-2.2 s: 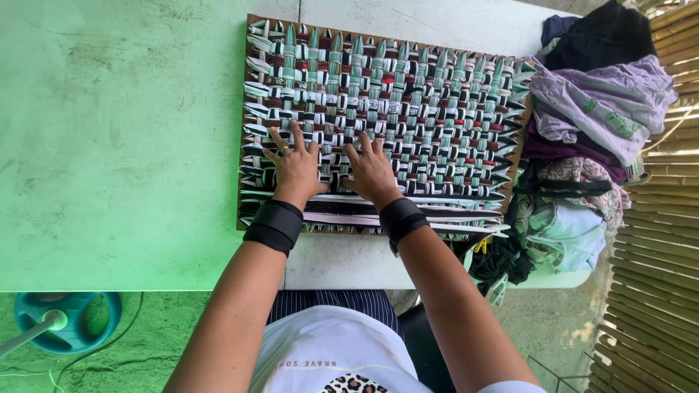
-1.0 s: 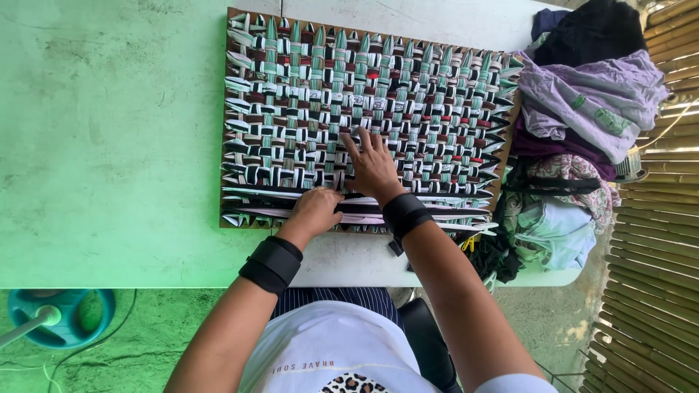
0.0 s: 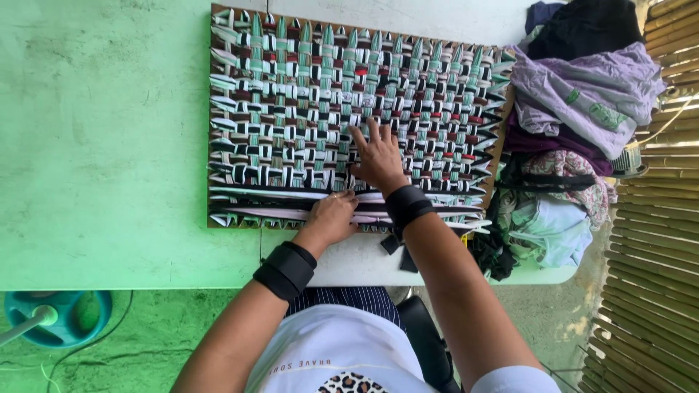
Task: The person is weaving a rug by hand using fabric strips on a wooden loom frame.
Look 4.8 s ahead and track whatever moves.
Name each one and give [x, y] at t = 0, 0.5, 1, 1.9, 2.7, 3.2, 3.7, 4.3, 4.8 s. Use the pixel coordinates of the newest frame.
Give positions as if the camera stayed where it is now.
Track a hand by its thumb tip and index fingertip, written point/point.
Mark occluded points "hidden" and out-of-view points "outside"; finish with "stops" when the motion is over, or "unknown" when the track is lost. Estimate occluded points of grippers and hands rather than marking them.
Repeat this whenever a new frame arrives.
left hand: [353, 226]/[354, 200] [352, 217]/[349, 209] [374, 220]/[377, 192] [372, 222]/[375, 197] [392, 230]/[395, 196] [393, 230]/[393, 199] [398, 227]/[398, 205] [411, 235]/[413, 201] [410, 232]/[414, 201]
right hand: [357, 170]/[350, 126] [359, 179]/[347, 128] [376, 177]/[376, 124] [372, 190]/[362, 128] [391, 176]/[387, 120] [400, 189]/[394, 129] [401, 177]/[398, 130] [413, 176]/[410, 128] [414, 189]/[407, 139]

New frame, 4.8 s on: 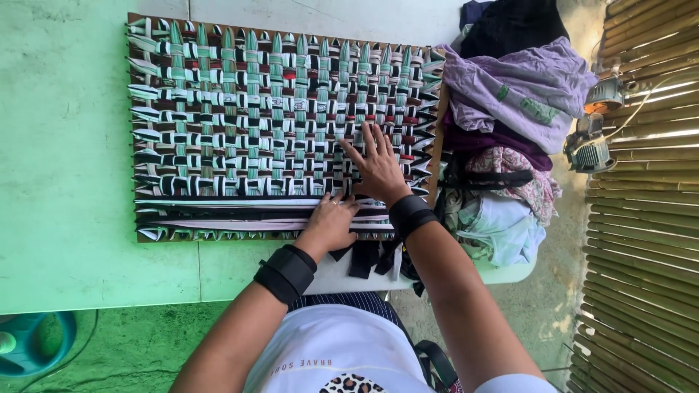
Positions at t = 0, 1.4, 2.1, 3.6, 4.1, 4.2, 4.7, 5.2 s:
black fabric strip: [280, 198] [280, 198] [284, 190] [277, 184] [281, 181] stops
left hand: [353, 233]/[357, 201] [361, 231]/[368, 200] [124, 193]/[132, 180] [150, 199]/[143, 179] [155, 196]/[147, 183] [155, 195]/[147, 184] [154, 206]/[144, 170] [157, 181]/[161, 173]
right hand: [355, 189]/[339, 139] [388, 160]/[385, 124] [353, 201]/[356, 180] [175, 204]/[189, 178] [169, 207]/[181, 173] [171, 208]/[182, 173] [174, 209]/[180, 173] [179, 200]/[183, 173]

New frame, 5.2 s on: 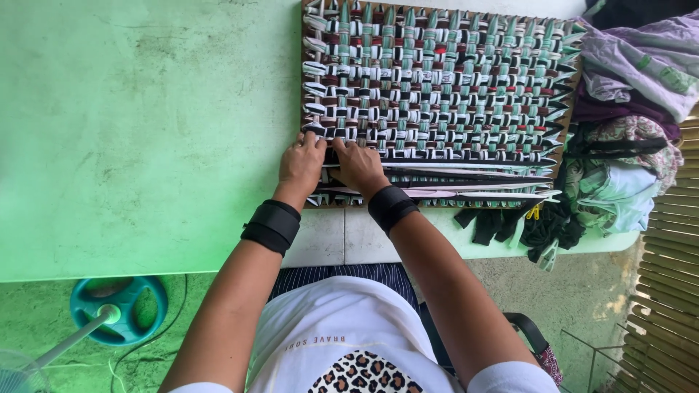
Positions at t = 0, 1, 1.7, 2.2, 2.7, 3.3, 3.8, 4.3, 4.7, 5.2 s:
left hand: [315, 154]/[319, 146] [329, 161]/[328, 152] [326, 153]/[327, 151] [339, 166]/[335, 150] [348, 167]/[345, 146] [344, 151]/[344, 144] [358, 158]/[360, 147] [366, 163]/[363, 142] [367, 162]/[362, 143] [376, 151]/[373, 146]
right hand: [333, 172]/[339, 147] [340, 181]/[347, 164] [348, 173]/[355, 153] [352, 164]/[354, 142] [367, 173]/[370, 170] [367, 176]/[375, 147] [368, 167]/[380, 153] [374, 171]/[380, 170] [388, 168]/[398, 149] [388, 168]/[387, 154]

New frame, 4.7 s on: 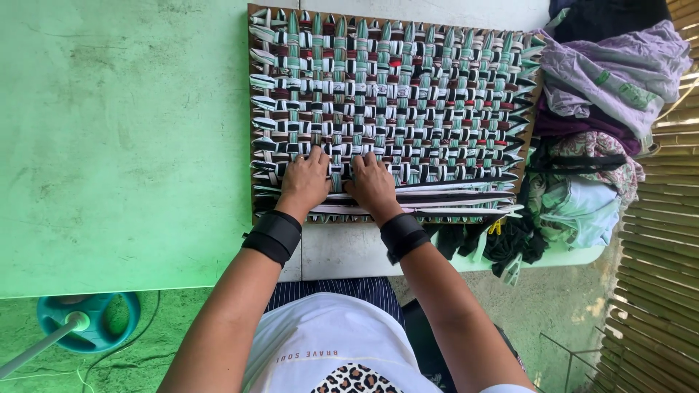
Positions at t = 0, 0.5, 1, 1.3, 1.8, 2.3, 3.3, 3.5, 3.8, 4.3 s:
black fabric strip: [388, 187] [385, 184] [382, 185] [380, 190] [379, 190] [377, 185] [376, 187] [374, 184] [377, 191] [382, 197]
left hand: [327, 180]/[321, 161] [337, 168]/[334, 163] [332, 177]/[332, 174] [333, 172]/[333, 173] [337, 176]/[333, 167] [358, 183]/[355, 161] [362, 177]/[361, 164] [376, 170]/[380, 165] [379, 175]/[382, 170] [385, 173]/[385, 167]
right hand: [350, 185]/[358, 167] [349, 185]/[348, 171] [346, 180]/[351, 174] [346, 194]/[357, 192] [361, 194]/[375, 176] [364, 183]/[380, 175] [379, 182]/[392, 174] [380, 183]/[397, 183] [385, 190]/[395, 193] [404, 195]/[417, 173]

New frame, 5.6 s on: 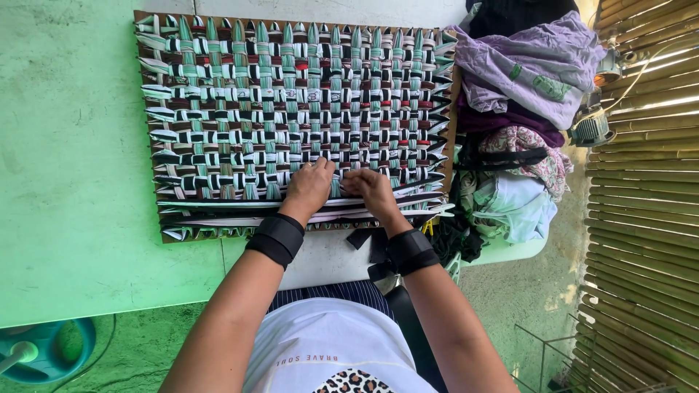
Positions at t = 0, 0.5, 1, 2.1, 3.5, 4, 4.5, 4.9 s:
left hand: [326, 175]/[328, 171] [324, 177]/[326, 171] [324, 175]/[326, 170] [342, 194]/[338, 173] [344, 184]/[341, 172] [355, 191]/[348, 170] [367, 191]/[365, 171] [367, 184]/[363, 175]
right hand: [354, 178]/[345, 176] [358, 180]/[349, 174] [357, 169]/[358, 173] [350, 190]/[359, 170] [364, 196]/[377, 175] [368, 187]/[379, 176] [372, 196]/[381, 197] [387, 199]/[399, 180]

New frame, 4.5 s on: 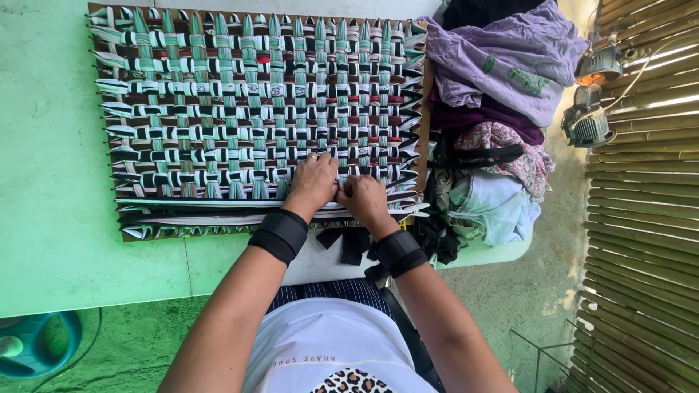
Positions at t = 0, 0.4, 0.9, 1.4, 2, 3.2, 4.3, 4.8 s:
black fabric strip: [273, 202] [271, 203] [271, 200] [272, 200] [266, 198] [270, 199] [269, 187] [271, 187]
left hand: [335, 188]/[333, 168] [335, 181]/[332, 172] [353, 188]/[357, 171] [357, 177]/[357, 172] [375, 185]/[377, 168] [362, 205]/[354, 186] [151, 193]/[153, 189] [131, 206]/[127, 195]
right hand: [341, 194]/[350, 195] [355, 197]/[367, 177] [360, 197]/[379, 193] [378, 196]/[386, 177] [390, 196]/[399, 195] [392, 207]/[393, 192] [268, 195]/[272, 185] [256, 190]/[263, 183]

